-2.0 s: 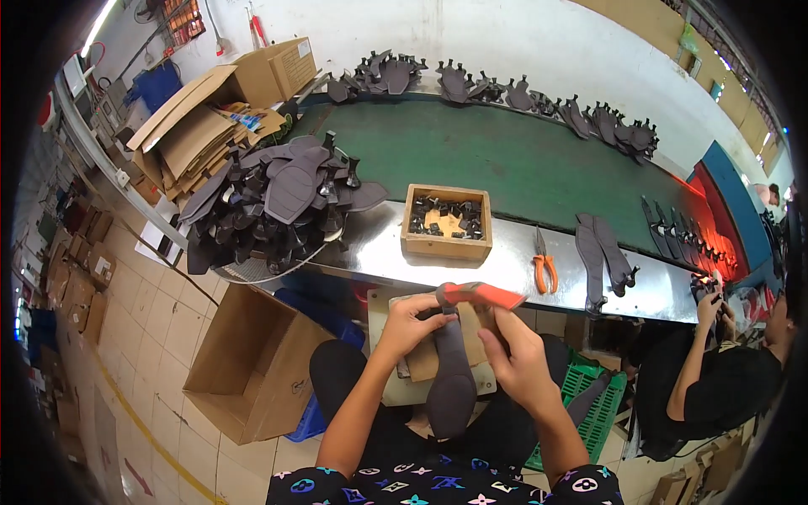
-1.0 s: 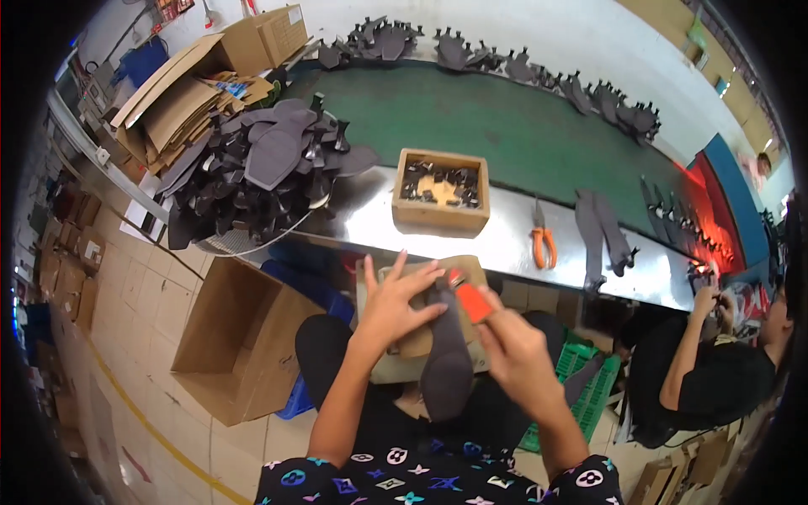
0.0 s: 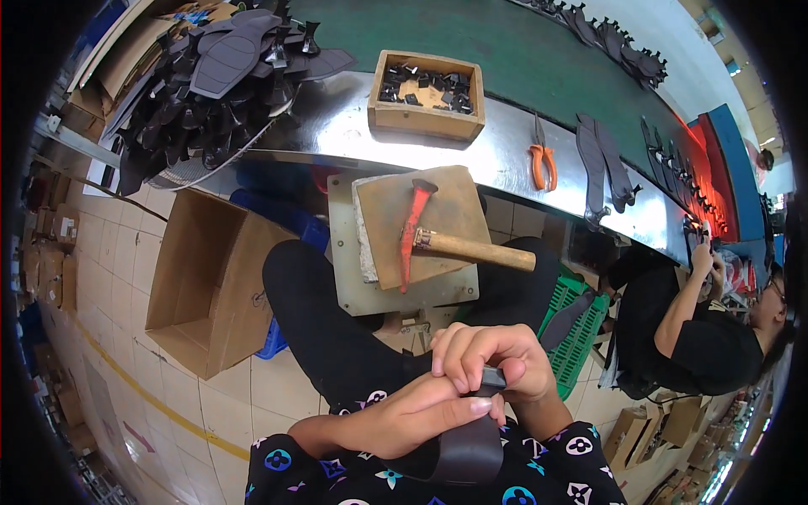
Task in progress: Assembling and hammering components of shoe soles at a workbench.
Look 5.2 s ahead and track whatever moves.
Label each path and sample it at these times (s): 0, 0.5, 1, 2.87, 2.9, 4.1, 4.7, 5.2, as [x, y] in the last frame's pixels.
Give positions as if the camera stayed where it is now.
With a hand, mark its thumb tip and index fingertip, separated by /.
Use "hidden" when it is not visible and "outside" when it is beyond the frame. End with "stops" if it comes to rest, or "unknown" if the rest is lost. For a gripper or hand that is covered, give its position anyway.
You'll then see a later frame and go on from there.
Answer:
red-headed hammer with wooden handle: [444, 244] [444, 244] [462, 248] [415, 246] [415, 246] [415, 246] [415, 246] [444, 264]
dark heeled shoe sole: [470, 436] [480, 427] [446, 371] [454, 443] [457, 444] [556, 325] [570, 317] [570, 317]
dark heeled shoe sole: hidden hidden hidden hidden hidden hidden [602, 155] [374, 276]
left hand: [484, 400]/[500, 416] [483, 382]/[498, 408] [443, 314]/[457, 294] [455, 401]/[472, 398] [457, 403]/[472, 400] [534, 314]/[531, 256] [490, 245]/[472, 175] [353, 241]/[342, 197]
right hand: [529, 373]/[463, 382] [538, 350]/[469, 371] [486, 279]/[501, 260] [486, 376]/[444, 353] [492, 382]/[445, 364] [562, 325]/[567, 326] [592, 170]/[567, 175] [486, 292]/[489, 273]

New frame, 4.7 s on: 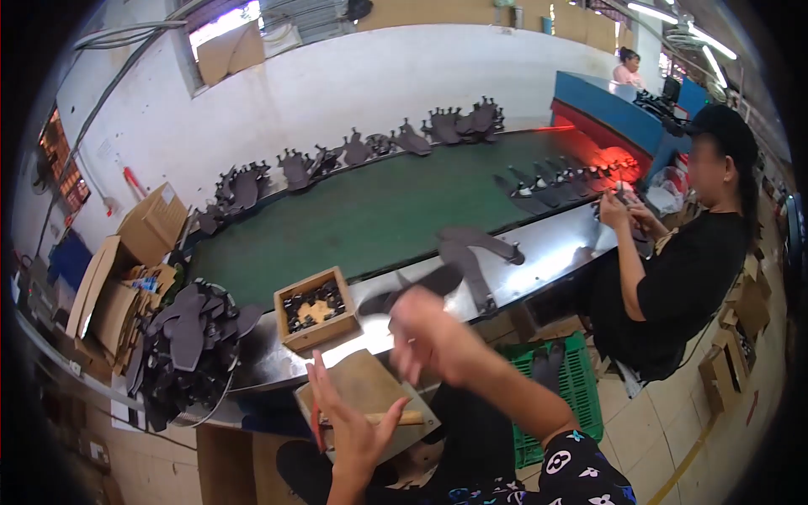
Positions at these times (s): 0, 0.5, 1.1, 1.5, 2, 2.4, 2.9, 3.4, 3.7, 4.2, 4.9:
red-headed hammer with wooden handle: [331, 419] [395, 414] [536, 397] [491, 374] [416, 379] [386, 399] [353, 346] [345, 382] [342, 363] [354, 383] [369, 373]
dark heeled shoe sole: [414, 289] [316, 443] [352, 415] [352, 415] [352, 415] [352, 415] [377, 424] [382, 431] stops
small black heel tip: hidden hidden hidden [309, 301] [356, 422] [351, 438] [342, 375] [346, 378] [347, 379] [345, 382] [367, 429]
left hand: [376, 397]/[334, 366] [291, 428]/[284, 406] [305, 299]/[301, 294] [310, 297]/[307, 297] [347, 432]/[303, 385] [353, 450]/[304, 404] [350, 375]/[340, 370] [352, 387]/[341, 374] [350, 386]/[344, 374] [351, 392]/[336, 369] [353, 407]/[350, 391]
right hand: [402, 312]/[397, 324] [442, 415]/[434, 402] [515, 407]/[517, 411] [463, 389]/[456, 374] [375, 415]/[365, 395] [359, 448]/[350, 434] [353, 370]/[353, 362] [360, 385]/[344, 373] [355, 388]/[351, 364] [373, 412]/[353, 382] [383, 404]/[370, 380]

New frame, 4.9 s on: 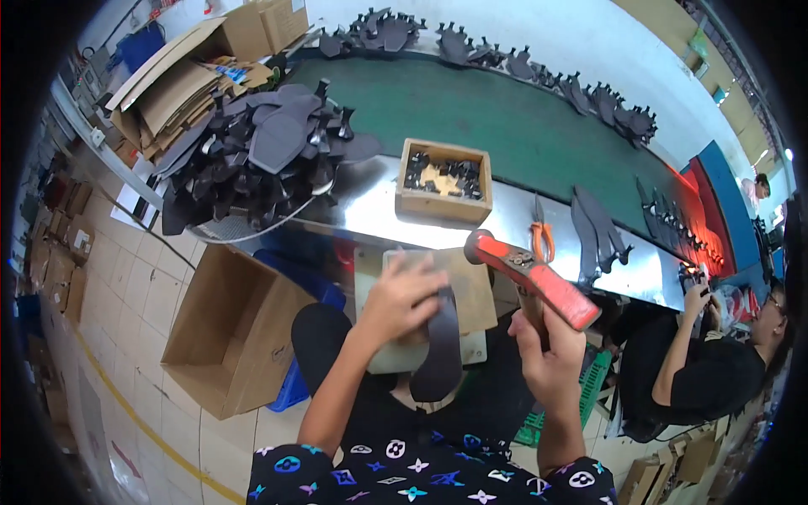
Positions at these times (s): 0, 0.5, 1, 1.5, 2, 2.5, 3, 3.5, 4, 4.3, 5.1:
red-headed hammer with wooden handle: [529, 284] [456, 325] [456, 325] [456, 325] [456, 325] [456, 325] [534, 304] [556, 308] [669, 387] [539, 298] [487, 317]
dark heeled shoe sole: [441, 348] [457, 460] outside outside [467, 482] [475, 404] [422, 320] [429, 335] [438, 334] [445, 341] [410, 241]
small black heel tip: [461, 337] [483, 404] [511, 474] [504, 459] [495, 426] [517, 332] [463, 294] [419, 265] [426, 266] hidden hidden
left hand: [439, 304]/[443, 285] [478, 423]/[486, 431] [483, 490]/[493, 493] [477, 488]/[482, 488] [485, 447]/[488, 450] [484, 421]/[498, 386] [433, 314]/[400, 276] [426, 275]/[415, 264] [430, 302]/[420, 261] [434, 312]/[431, 296] [341, 180]/[327, 192]
right hand: [515, 322]/[522, 291] [497, 423]/[467, 392] [508, 475]/[499, 456] [515, 476]/[486, 444] [501, 437]/[486, 415] [514, 355]/[512, 300] [516, 346]/[513, 345] [527, 364]/[535, 333] [588, 392]/[557, 374] [526, 338]/[526, 323] [583, 316]/[581, 308]

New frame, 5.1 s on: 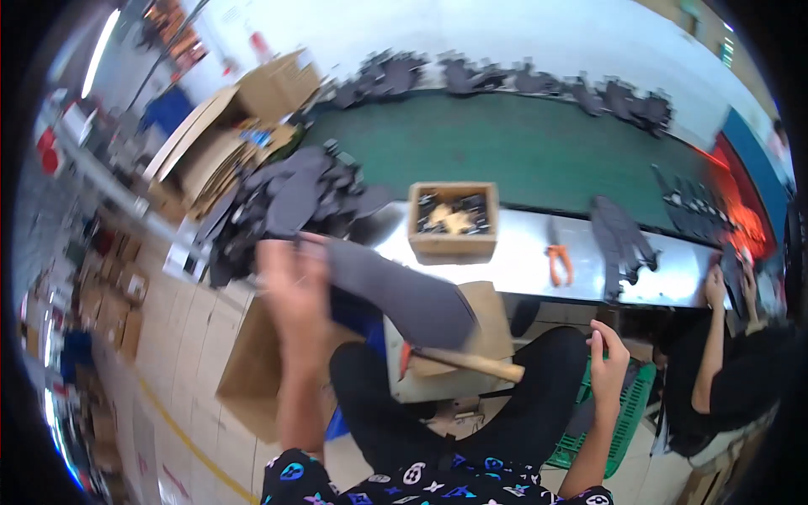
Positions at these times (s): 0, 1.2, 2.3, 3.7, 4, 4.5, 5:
red-headed hammer with wooden handle: [444, 357] [444, 357] [547, 404] [428, 260] [412, 291] [400, 301] [448, 326]
dark heeled shoe sole: [391, 290] [281, 211] stops
dark heeled shoe sole: hidden [350, 346] [455, 357] [449, 364] stops
left hand: [312, 253]/[307, 262] [376, 358]/[338, 313] [421, 219]/[415, 217] [435, 303]/[429, 286] [437, 310]/[431, 294] stops
right hand: [595, 331]/[593, 322] [440, 351]/[461, 301] [526, 421]/[531, 400] [439, 293]/[441, 283] [444, 306]/[445, 293] [440, 314]/[434, 292] [476, 369]/[479, 330]

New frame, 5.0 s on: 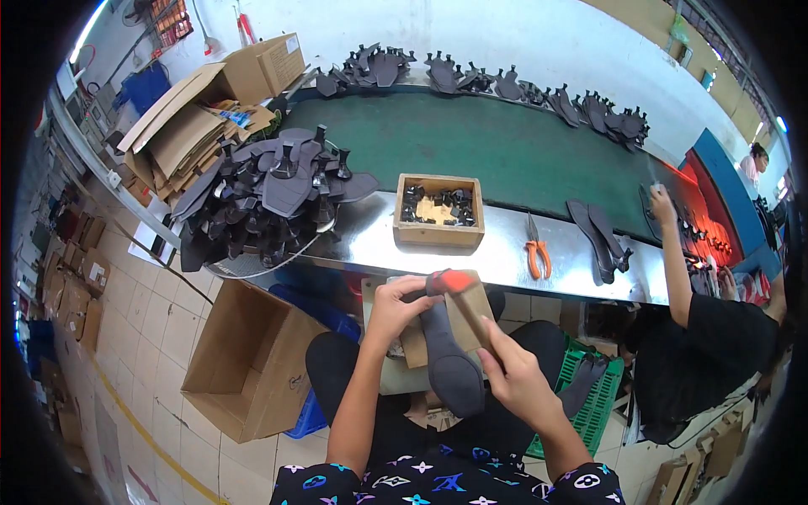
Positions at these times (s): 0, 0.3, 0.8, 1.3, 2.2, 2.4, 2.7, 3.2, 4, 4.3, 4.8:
red-headed hammer with wooden handle: [465, 307] [588, 293] [486, 303] [442, 331] stops
dark heeled shoe sole: [448, 357] [447, 358] [459, 349] [471, 463] [480, 470] [479, 476] [479, 488] stops
small black heel tip: [432, 292] [431, 292] [439, 284] [475, 408] [488, 418] [495, 426] [497, 437] [494, 442] [493, 436] [499, 443] [498, 442]
left hand: [434, 300]/[433, 287] [435, 310]/[419, 273] [441, 318]/[431, 283] [470, 432]/[479, 427] [486, 438]/[502, 453] [493, 446]/[508, 460] [493, 453]/[505, 472] [491, 458]/[499, 482] [491, 456]/[502, 471] [492, 462]/[504, 476] [496, 461]/[506, 477]
right hand: [482, 353]/[487, 314] [530, 380]/[544, 326] [498, 344]/[500, 315] [477, 347]/[465, 323] [510, 401]/[467, 426] [508, 437]/[476, 428] [507, 456]/[482, 440] [508, 460]/[479, 448] [512, 435]/[475, 433] [523, 437]/[479, 446] [515, 445]/[484, 440]

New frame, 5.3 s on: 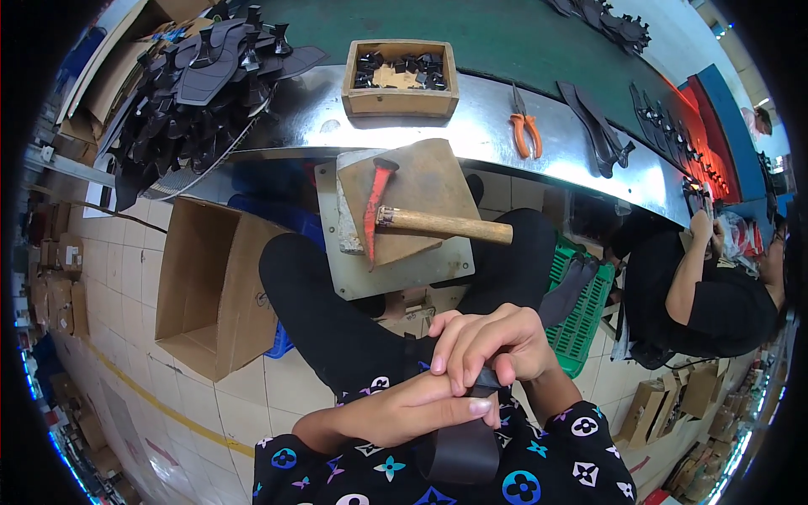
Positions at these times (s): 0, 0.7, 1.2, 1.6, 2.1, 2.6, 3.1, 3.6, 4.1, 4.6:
dark heeled shoe sole: [463, 442] [292, 120] hidden hidden hidden hidden hidden hidden [223, 64] [223, 64]
small black heel tip: [486, 377] [194, 10] hidden hidden hidden hidden hidden hidden hidden hidden
left hand: [480, 403]/[495, 418] [216, 91]/[235, 84] [161, 349]/[163, 329] [342, 397]/[342, 392] [347, 378]/[344, 373] [366, 368]/[371, 365] [374, 319]/[392, 310] [352, 290]/[372, 282] [370, 273]/[376, 261] [297, 267]/[287, 253]
right hand: [517, 379]/[467, 380] [577, 221]/[539, 189] [634, 167]/[627, 156] [630, 129]/[616, 124] [635, 163]/[623, 161] [652, 237]/[645, 238] [628, 280]/[624, 284] [620, 330]/[616, 333] [601, 247]/[601, 256] [602, 131]/[609, 137]

